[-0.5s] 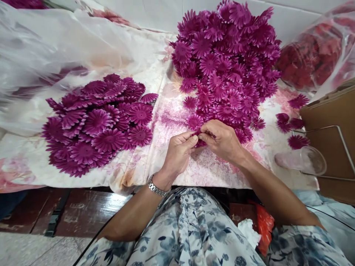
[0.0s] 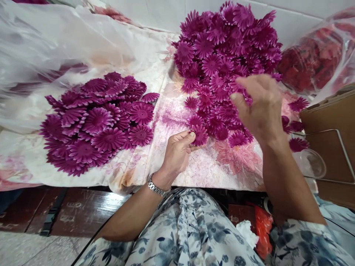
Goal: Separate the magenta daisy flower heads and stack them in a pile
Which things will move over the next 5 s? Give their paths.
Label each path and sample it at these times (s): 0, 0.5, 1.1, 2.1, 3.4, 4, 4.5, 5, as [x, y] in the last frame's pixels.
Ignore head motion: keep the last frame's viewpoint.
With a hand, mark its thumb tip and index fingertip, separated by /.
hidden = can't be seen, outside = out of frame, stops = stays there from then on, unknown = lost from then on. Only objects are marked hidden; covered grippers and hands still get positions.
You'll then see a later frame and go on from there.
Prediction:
small stack of magenta daisy heads: [198, 135] [198, 138] [186, 134] [198, 140] [202, 142] [194, 137] [202, 141] [203, 140]
left hand: [200, 132]/[201, 136] [201, 133]/[199, 140] [188, 132]/[185, 136] [202, 136]/[196, 139] [205, 143]/[200, 146] [196, 139]/[189, 139] [204, 143]/[201, 133] [201, 142]/[198, 142]
right hand: [231, 95]/[234, 89] [203, 132]/[203, 138] [209, 129]/[208, 136] [206, 133]/[200, 135] [204, 138]/[206, 140] [223, 124]/[222, 125] [207, 136]/[205, 135] [206, 140]/[207, 133]

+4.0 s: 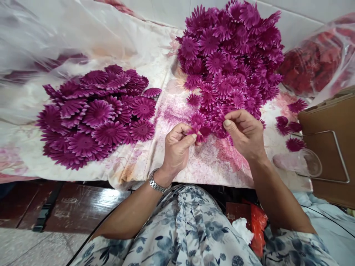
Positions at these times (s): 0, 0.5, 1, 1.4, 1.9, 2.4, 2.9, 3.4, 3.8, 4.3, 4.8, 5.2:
small stack of magenta daisy heads: [196, 134] [204, 138] [205, 137] [206, 140] [206, 142] [207, 144] [207, 145] [207, 144] [211, 146] [223, 138] [230, 143] [216, 147]
magenta daisy flower head: hidden hidden hidden hidden hidden hidden hidden hidden hidden [207, 131] [221, 86] hidden
left hand: [199, 135]/[192, 135] [206, 140]/[203, 130] [203, 139]/[200, 139] [204, 140]/[201, 140] [210, 142]/[207, 138] [205, 140]/[206, 141] [213, 145]/[212, 144] [208, 142]/[205, 146] [212, 145]/[208, 149] [206, 133]/[204, 135] [233, 91]/[232, 88] [223, 142]/[215, 145]
right hand: [225, 121]/[224, 123] [210, 133]/[207, 133] [208, 137]/[209, 130] [210, 135]/[211, 140] [209, 133]/[221, 145] [211, 142]/[210, 142] [211, 137]/[218, 148] [210, 147]/[211, 147] [213, 146]/[214, 151] [230, 137]/[229, 135] [234, 146]/[230, 142] [222, 156]/[217, 148]

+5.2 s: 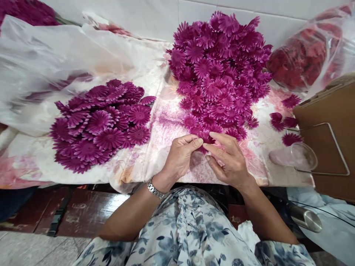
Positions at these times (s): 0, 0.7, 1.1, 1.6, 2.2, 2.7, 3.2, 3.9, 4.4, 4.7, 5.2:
small stack of magenta daisy heads: [204, 146] [197, 145] [198, 149] [193, 141] [196, 146] [201, 147] [201, 151] [195, 141] [193, 144] [195, 143] [187, 149]
magenta daisy flower head: hidden hidden hidden hidden hidden hidden hidden [209, 149] [210, 148] [209, 145] [204, 142]
left hand: [208, 140]/[203, 143] [200, 136]/[194, 150] [200, 145]/[197, 156] [193, 139]/[188, 145] [196, 147]/[192, 144] [192, 146]/[192, 144] [196, 150]/[199, 151] [192, 140]/[188, 140] [194, 145]/[190, 140] [195, 144]/[191, 139] [194, 143]/[192, 145]
right hand: [211, 155]/[204, 147] [211, 145]/[207, 141] [204, 145]/[203, 149] [238, 103]/[233, 101] [198, 145]/[200, 143] [203, 143]/[205, 150] [207, 148]/[208, 159] [213, 150]/[212, 151] [222, 142]/[212, 145] [212, 145]/[209, 145] [207, 145]/[205, 149]

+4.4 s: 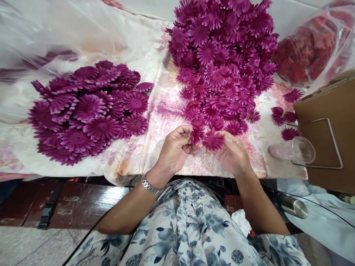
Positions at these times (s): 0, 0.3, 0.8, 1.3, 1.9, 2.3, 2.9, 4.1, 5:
small stack of magenta daisy heads: [196, 136] [197, 135] [189, 140] [191, 142] [184, 139] [202, 93] [190, 113] [192, 126] [193, 135]
magenta daisy flower head: [214, 140] [213, 137] [207, 134] [219, 97] [213, 103] [235, 55] hidden hidden hidden
left hand: [196, 137]/[192, 131] [197, 136]/[194, 131] [198, 135]/[194, 137] [198, 137]/[193, 142] [189, 135]/[191, 139] [208, 89]/[200, 90] [193, 109]/[190, 110] [188, 130]/[184, 124] [196, 136]/[193, 139]
right hand: [227, 134]/[215, 138] [216, 137]/[212, 138] [210, 137]/[207, 141] [226, 92]/[224, 105] [218, 98]/[219, 113] [238, 49]/[237, 52] [192, 106]/[196, 114] [194, 123]/[195, 130] [192, 137]/[202, 142]

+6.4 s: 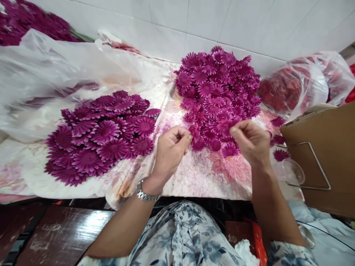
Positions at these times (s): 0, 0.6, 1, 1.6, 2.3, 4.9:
small stack of magenta daisy heads: [142, 146] [142, 146] [142, 146] [140, 141] [179, 147] hidden
left hand: [192, 136]/[189, 139] [189, 147]/[194, 147] [177, 170]/[186, 171] [157, 175]/[166, 177] [156, 152]/[150, 133] [196, 129]/[201, 117]
right hand: [233, 129]/[232, 133] [225, 116]/[222, 116] [200, 117]/[196, 115] [151, 146]/[146, 145] [188, 147]/[188, 154] [202, 145]/[197, 115]

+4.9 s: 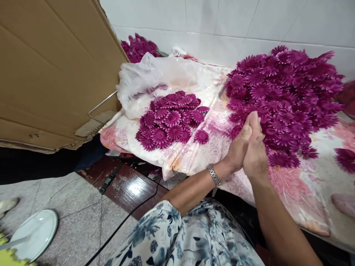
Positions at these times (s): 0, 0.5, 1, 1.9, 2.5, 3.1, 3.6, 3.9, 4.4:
small stack of magenta daisy heads: hidden hidden hidden [248, 157] [247, 157] [252, 145] [253, 135] [253, 133] [248, 132]
right hand: [258, 137]/[255, 110] [255, 145]/[253, 116] [252, 143]/[250, 119] [249, 159]/[249, 153] [246, 159]/[246, 157] [291, 120]/[285, 118] [253, 135]/[252, 138] [262, 126]/[256, 129] [255, 128]/[249, 129]

